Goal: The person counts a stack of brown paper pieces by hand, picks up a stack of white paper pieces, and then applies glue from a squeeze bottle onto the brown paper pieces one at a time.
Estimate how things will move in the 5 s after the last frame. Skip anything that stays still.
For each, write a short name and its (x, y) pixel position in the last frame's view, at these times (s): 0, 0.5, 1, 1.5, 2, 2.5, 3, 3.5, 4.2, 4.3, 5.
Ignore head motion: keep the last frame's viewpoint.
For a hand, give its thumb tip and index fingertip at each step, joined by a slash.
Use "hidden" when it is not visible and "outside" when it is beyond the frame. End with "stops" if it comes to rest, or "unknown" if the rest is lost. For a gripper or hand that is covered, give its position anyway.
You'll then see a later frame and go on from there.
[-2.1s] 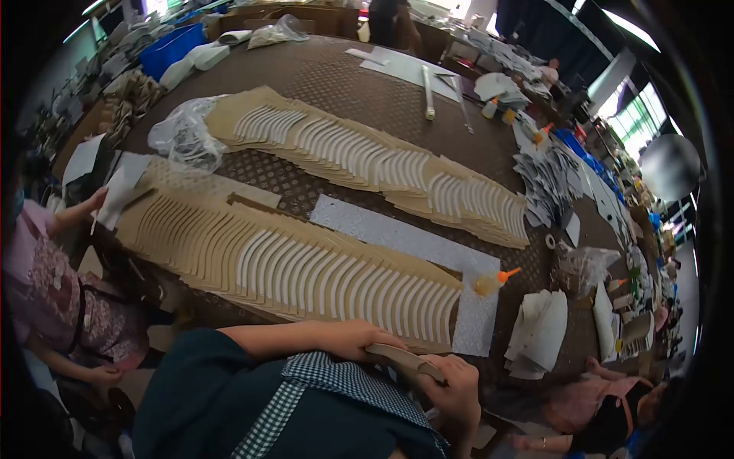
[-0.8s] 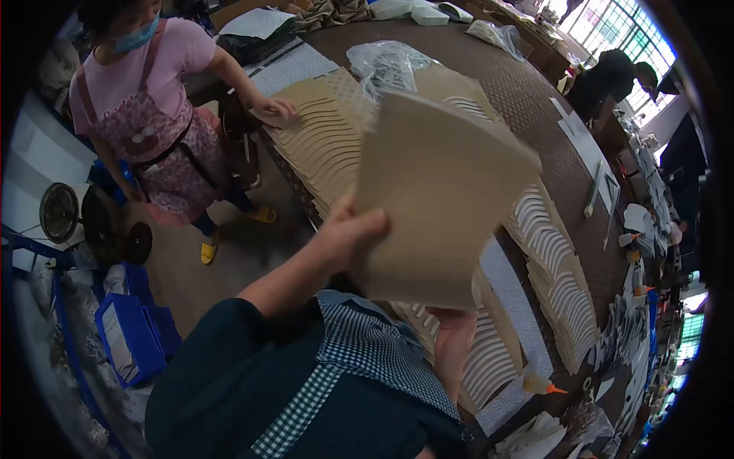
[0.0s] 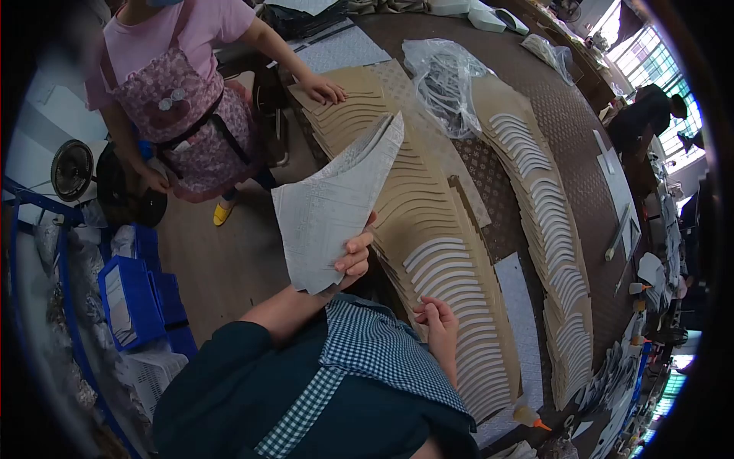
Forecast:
stack of brown paper pieces with white backs: (333, 207) (367, 167) (380, 173) (403, 173) (387, 220) (386, 214) (388, 214) (390, 210) (284, 94) (281, 97) (287, 99)
left hand: (329, 214)/(377, 217) (343, 145)/(385, 166) (363, 156)/(369, 156) (380, 160)/(379, 142) (372, 199)/(363, 191) (370, 202)/(365, 197) (373, 199)/(367, 196) (379, 194)/(372, 197) (296, 94)/(316, 102) (293, 93)/(313, 104) (284, 87)/(285, 79)
right hand: (430, 305)/(422, 299) (414, 229)/(400, 221) (406, 205)/(394, 198) (408, 193)/(412, 185) (414, 229)/(399, 227) (412, 224)/(395, 220) (410, 233)/(398, 227) (409, 221)/(401, 218) (284, 92)/(286, 78) (279, 96)/(281, 82) (309, 115)/(313, 104)

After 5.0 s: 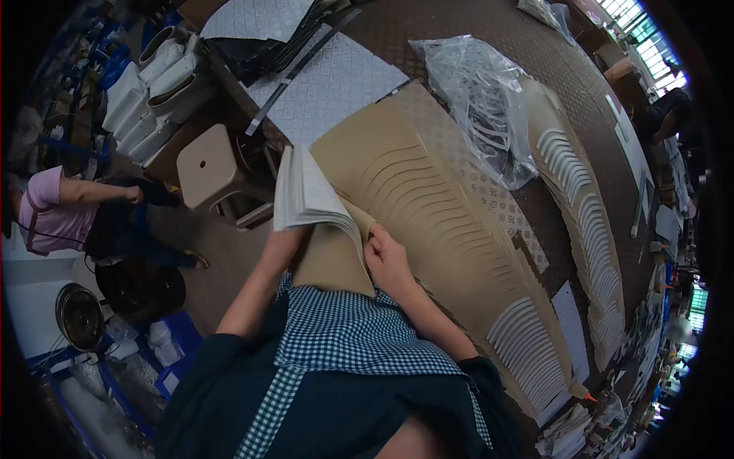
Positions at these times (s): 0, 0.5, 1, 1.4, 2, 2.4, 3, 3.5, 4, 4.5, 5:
stack of brown paper pieces with white backs: (325, 227) (304, 123) (332, 123) (339, 129) stops
left hand: (312, 210)/(301, 185) (296, 114)/(307, 119) (319, 104)/(322, 101) (327, 114)/(330, 110) (325, 112)/(325, 109) (333, 109)/(335, 105) (333, 109)/(335, 106) (333, 109)/(335, 106) (333, 108)/(335, 105) (334, 110)/(335, 108) (335, 112)/(338, 114)
right hand: (368, 246)/(366, 227) (319, 126)/(322, 100) (349, 150)/(353, 150) (360, 160)/(363, 165) (359, 162)/(363, 168) (369, 164)/(372, 164) (371, 166)/(375, 171) (369, 166)/(373, 172) (367, 164)/(369, 172) (368, 168)/(370, 176) (356, 157)/(357, 161)

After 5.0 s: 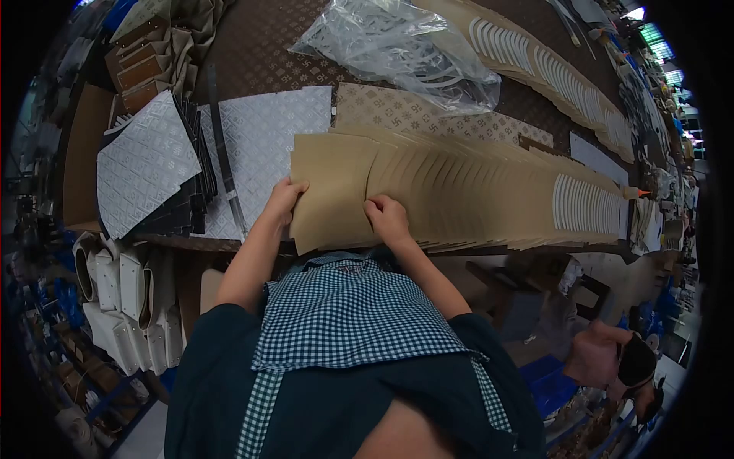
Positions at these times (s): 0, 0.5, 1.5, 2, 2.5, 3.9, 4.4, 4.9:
stack of brown paper pieces with white backs: (333, 192) (330, 193) (328, 190) (323, 190) (321, 188) (310, 189) (307, 186) (300, 187)
left hand: (308, 182)/(310, 179) (302, 183)/(297, 178) (304, 185)/(302, 179) (301, 182)/(297, 175) (296, 179)/(294, 173) (284, 180)/(281, 172) (283, 181)/(280, 170) (276, 181)/(276, 168)
right hand: (369, 204)/(369, 203) (362, 203)/(358, 207) (367, 200)/(367, 201) (365, 201)/(370, 202) (368, 203)/(371, 202) (359, 206)/(355, 197) stops

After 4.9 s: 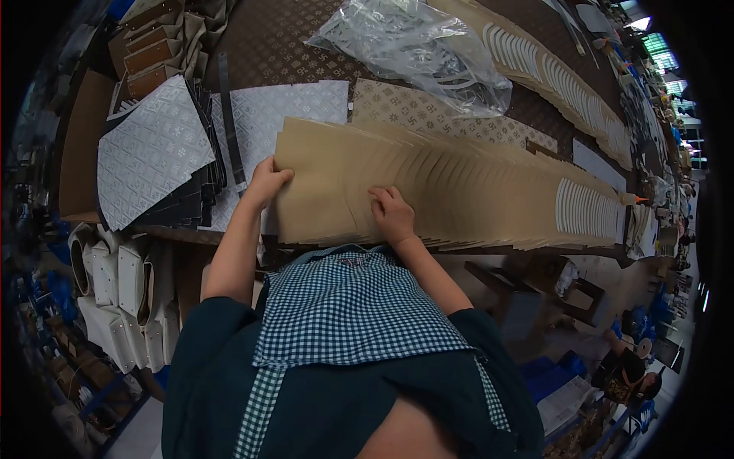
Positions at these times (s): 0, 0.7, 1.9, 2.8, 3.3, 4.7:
stack of brown paper pieces with white backs: (315, 181) (312, 181) (302, 178) (290, 177) (288, 176) (269, 177)
left hand: (291, 173)/(290, 161) (280, 170)/(279, 167) (268, 168)/(267, 164) (261, 166)/(256, 161) (257, 166)/(251, 160) (303, 181)/(296, 153)
right hand: (375, 202)/(372, 192) (355, 208)/(348, 194) stops

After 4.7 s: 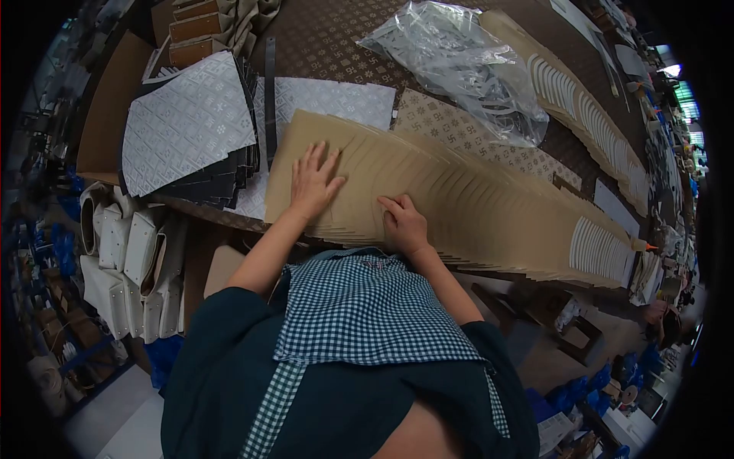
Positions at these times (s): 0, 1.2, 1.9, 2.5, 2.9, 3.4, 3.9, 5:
left hand: (339, 179)/(336, 151) (343, 228)/(354, 200) (354, 249)/(370, 218) (387, 262)/(397, 229) (438, 293)/(455, 274) (475, 305)/(476, 301) (498, 288)/(496, 284) (550, 282)/(549, 279)
right hand: (387, 213)/(382, 201) (390, 220)/(386, 205) (391, 224)/(386, 209) (431, 255)/(429, 246) (477, 331)/(479, 328) (470, 344)/(469, 341) (464, 359)/(462, 360) (528, 320)/(526, 320)

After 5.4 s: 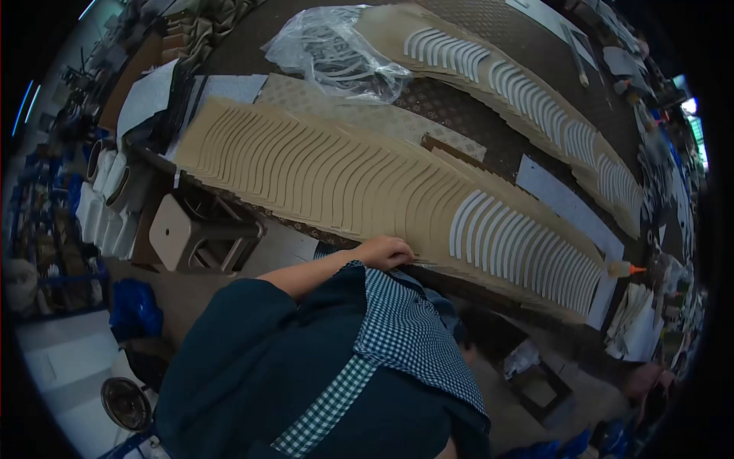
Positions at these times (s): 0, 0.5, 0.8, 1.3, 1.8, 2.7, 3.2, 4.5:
glue squeeze bottle with orange nozzle: (620, 269) (620, 269) (620, 269) (620, 264) (561, 279) (408, 274) (437, 243) (397, 241)
dark blue-gray plastic stool: hidden hidden hidden hidden hidden (439, 368) (423, 369) (352, 325)
left hand: (406, 261)/(410, 260) (476, 264)/(476, 262) (491, 274)/(491, 272) (492, 287)/(490, 282) (545, 299)/(555, 254) (412, 292)/(413, 256) (450, 255)/(436, 226) (409, 253)/(409, 232)
right hand: (464, 341)/(464, 342) (586, 315)/(585, 312) (613, 285)/(620, 288) (621, 248)/(632, 250) (568, 278)/(569, 258) (437, 321)/(437, 319) (428, 333)/(431, 334) (386, 349)/(387, 352)

